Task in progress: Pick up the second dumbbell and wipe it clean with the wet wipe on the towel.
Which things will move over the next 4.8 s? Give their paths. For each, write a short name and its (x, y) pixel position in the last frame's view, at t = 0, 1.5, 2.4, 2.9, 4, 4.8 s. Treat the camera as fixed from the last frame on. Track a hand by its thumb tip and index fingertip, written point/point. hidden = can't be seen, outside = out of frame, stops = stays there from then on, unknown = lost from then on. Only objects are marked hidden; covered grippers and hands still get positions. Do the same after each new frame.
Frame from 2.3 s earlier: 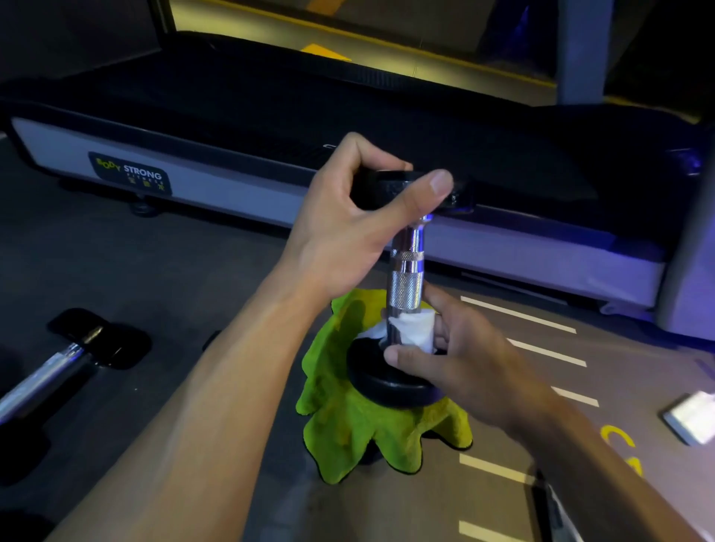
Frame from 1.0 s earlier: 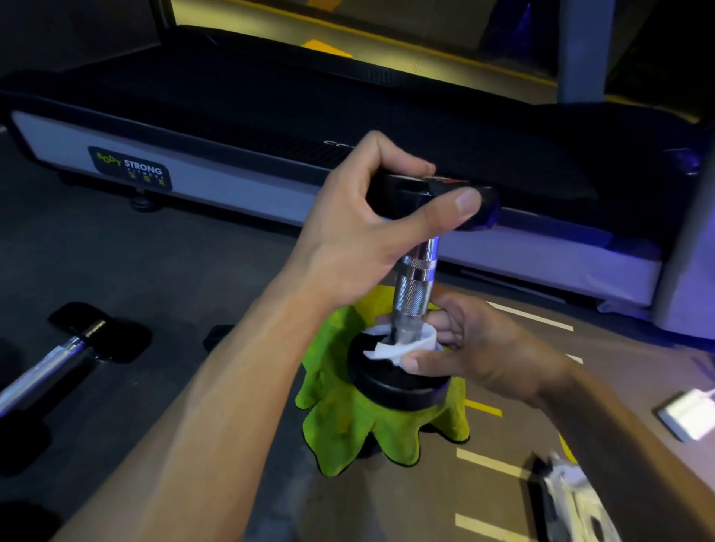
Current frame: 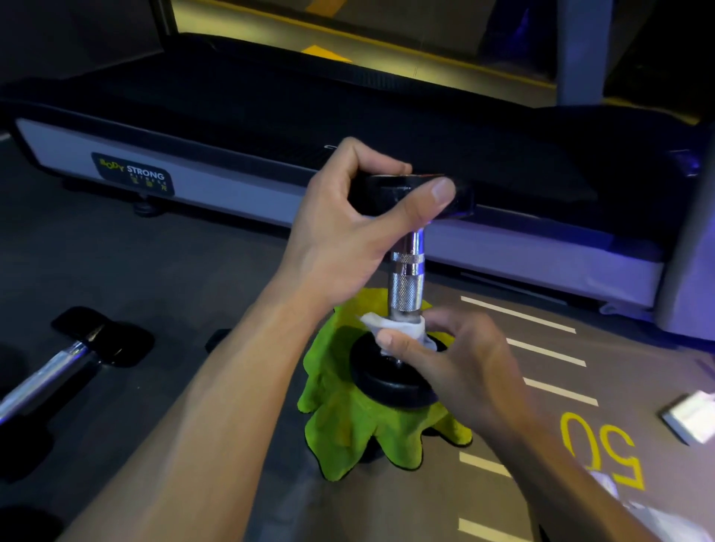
white wet wipe: (399, 330) (392, 279) (395, 262) hidden (392, 251) (424, 283)
left hand: (443, 187)/(400, 181) (438, 174)/(394, 174) (444, 186)/(401, 179) (434, 169)/(396, 172) (427, 178)/(397, 176) (458, 195)/(415, 182)
right hand: (375, 335)/(394, 343) (410, 245)/(379, 269) (421, 219)/(379, 243) (403, 198)/(388, 209) (396, 219)/(384, 259) (429, 216)/(392, 261)

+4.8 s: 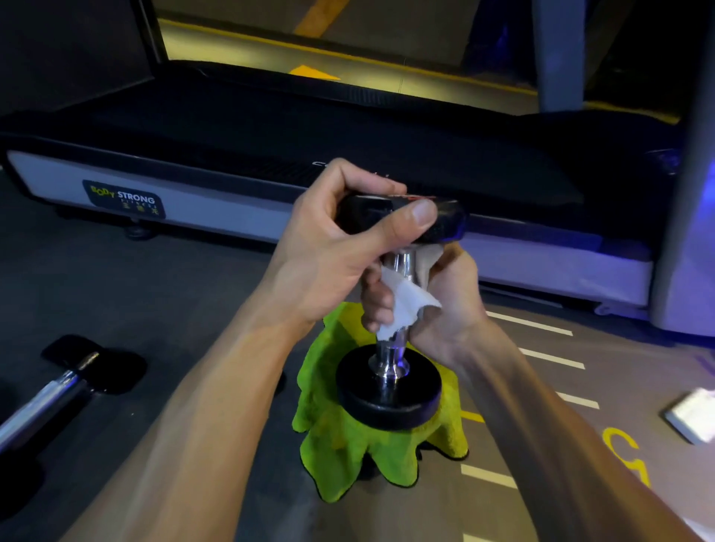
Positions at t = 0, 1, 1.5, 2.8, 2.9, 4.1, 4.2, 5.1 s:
small black dumbbell with chrome handle: (394, 304) (378, 297) (384, 302) (388, 302) (388, 301) (410, 309) (409, 309) (358, 305)
white wet wipe: (404, 297) (397, 372) (345, 406) (398, 314) (370, 331) (403, 304) (406, 303) (366, 346)
left hand: (427, 211)/(389, 199) (388, 194)/(359, 192) (409, 210)/(371, 198) (409, 211)/(384, 198) (409, 210)/(380, 198) (458, 221)/(419, 204) (455, 224)/(420, 203) (353, 283)/(347, 269)
right hand: (407, 230)/(371, 277) (404, 402)/(390, 394) (363, 422)/(331, 393) (360, 367)/(342, 339) (361, 383)/(371, 298) (420, 283)/(408, 252) (432, 269)/(394, 272) (347, 356)/(335, 316)

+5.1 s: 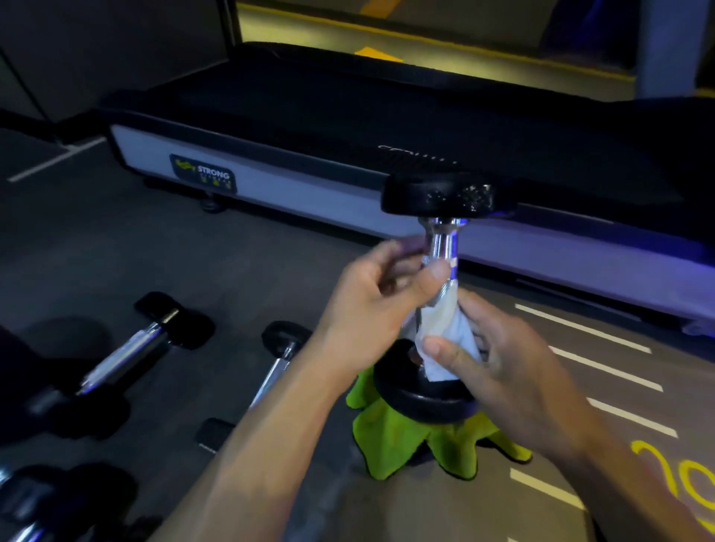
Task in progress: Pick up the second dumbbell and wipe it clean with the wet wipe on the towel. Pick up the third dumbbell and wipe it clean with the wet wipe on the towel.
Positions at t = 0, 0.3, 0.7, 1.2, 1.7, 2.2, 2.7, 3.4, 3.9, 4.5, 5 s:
small black dumbbell with chrome handle: (439, 291) (351, 295) (188, 312) (206, 385) (203, 393) stops
larger black dumbbell with chrome handle: hidden outside outside outside outside outside outside (477, 300) (550, 329) (500, 293) (503, 292)
white wet wipe: (445, 333) (381, 329) (296, 401) (266, 442) (252, 492) outside outside (566, 431) (572, 421) (581, 351) (530, 372)
left hand: (438, 267)/(426, 253) (338, 272)/(368, 281) (199, 286)/(201, 307) (221, 378)/(197, 393) (184, 424)/(174, 414) outside outside (475, 247)/(461, 230) (552, 276)/(492, 119) (501, 224)/(516, 170) (517, 225)/(531, 173)
right hand: (425, 340)/(413, 299) (371, 323)/(362, 325) (291, 384)/(297, 392) (276, 417)/(268, 426) (263, 472)/(264, 484) outside outside (600, 421)/(582, 412) (587, 416)/(572, 398) (604, 357)/(574, 321) (552, 371)/(558, 365)

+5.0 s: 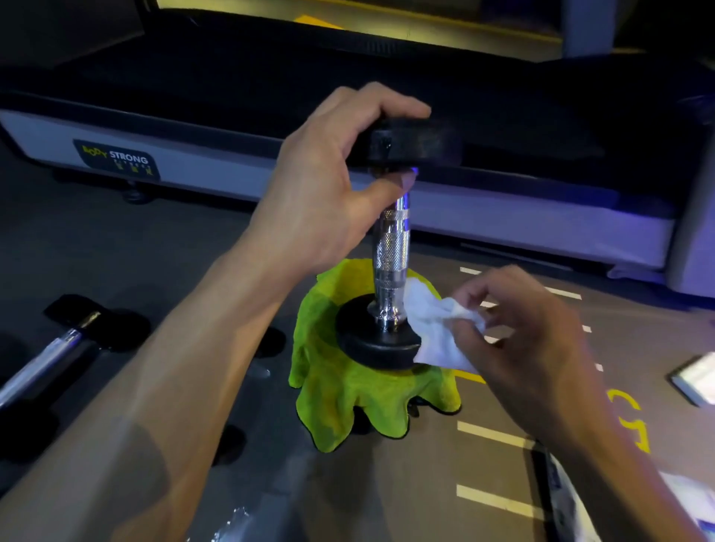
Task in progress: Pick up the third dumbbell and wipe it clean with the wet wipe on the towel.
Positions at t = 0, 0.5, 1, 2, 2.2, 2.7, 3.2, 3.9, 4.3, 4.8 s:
larger black dumbbell with chrome handle: (392, 246) (391, 244) (391, 250) (409, 260) (411, 261) (401, 249) (398, 249) (400, 253) (394, 244) (398, 240)
white wet wipe: (438, 325) (486, 296) (426, 296) (418, 329) (396, 326) (374, 323) (390, 304) (393, 248) (393, 200) (388, 262)
left hand: (408, 177)/(415, 119) (408, 178)/(416, 120) (412, 179)/(421, 117) (444, 186)/(460, 125) (448, 187)/(467, 126) (420, 180)/(429, 120) (421, 183)/(433, 120) (428, 183)/(444, 120) (391, 93)/(428, 111) (403, 99)/(436, 105)
right hand: (460, 322)/(459, 315) (493, 291)/(476, 293) (408, 306)/(428, 258) (428, 327)/(407, 327) (411, 323)/(406, 329) (382, 321)/(367, 325) (388, 323)/(374, 306) (405, 243)/(400, 248) (400, 218)/(387, 196) (411, 248)/(390, 230)

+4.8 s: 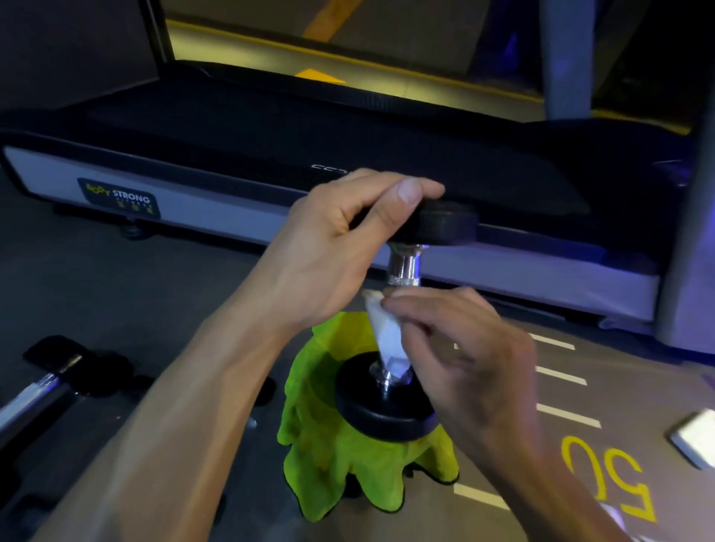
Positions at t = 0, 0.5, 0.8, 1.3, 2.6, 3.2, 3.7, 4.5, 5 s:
larger black dumbbell with chrome handle: (398, 313) (398, 310) (395, 307) (393, 306) (399, 315) (399, 326) (374, 319) (373, 324) (378, 316)
white wet wipe: (387, 331) (414, 268) (406, 253) (401, 245) (399, 267) (357, 384) (423, 382) (346, 379) (373, 382)
left hand: (406, 183)/(436, 187) (410, 180)/(435, 184) (406, 172)/(430, 181) (404, 167)/(428, 178) (421, 191)/(434, 204) (436, 229)/(443, 221) (375, 205)/(403, 199) (375, 208)/(399, 200) (377, 200)/(399, 194)
right hand: (410, 316)/(389, 299) (405, 270)/(411, 256) (409, 274)/(402, 250) (410, 267)/(398, 238) (420, 292)/(399, 264) (364, 385)/(333, 383) (425, 401)/(407, 392) (354, 379)/(349, 382) (383, 389)/(388, 396)

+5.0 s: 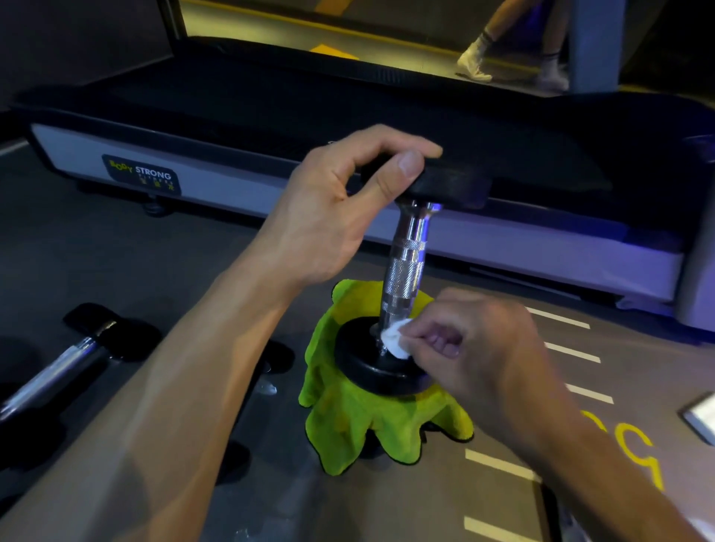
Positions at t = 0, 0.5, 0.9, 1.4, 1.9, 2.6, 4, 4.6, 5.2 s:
larger black dumbbell with chrome handle: (404, 274) (410, 274) (399, 283) (399, 280) (402, 271) (418, 275) (432, 279) stops
white wet wipe: (397, 339) (370, 347) (406, 364) (392, 314) (402, 301) (429, 232) (460, 226) (431, 259) (427, 279)
left hand: (406, 159)/(427, 153) (418, 160)/(438, 153) (401, 173)/(423, 161) (408, 165)/(426, 158) (422, 166)/(435, 154) (430, 144)/(452, 147) (463, 158)/(472, 159) (455, 149)/(467, 152) (470, 175)/(461, 166)
right hand: (406, 346)/(412, 351) (379, 335)/(395, 354) (417, 352)/(407, 367) (383, 337)/(374, 331) (391, 327)/(377, 313) (433, 256)/(426, 236) (439, 291)/(438, 231) (437, 309)/(430, 254) (436, 308)/(435, 299)

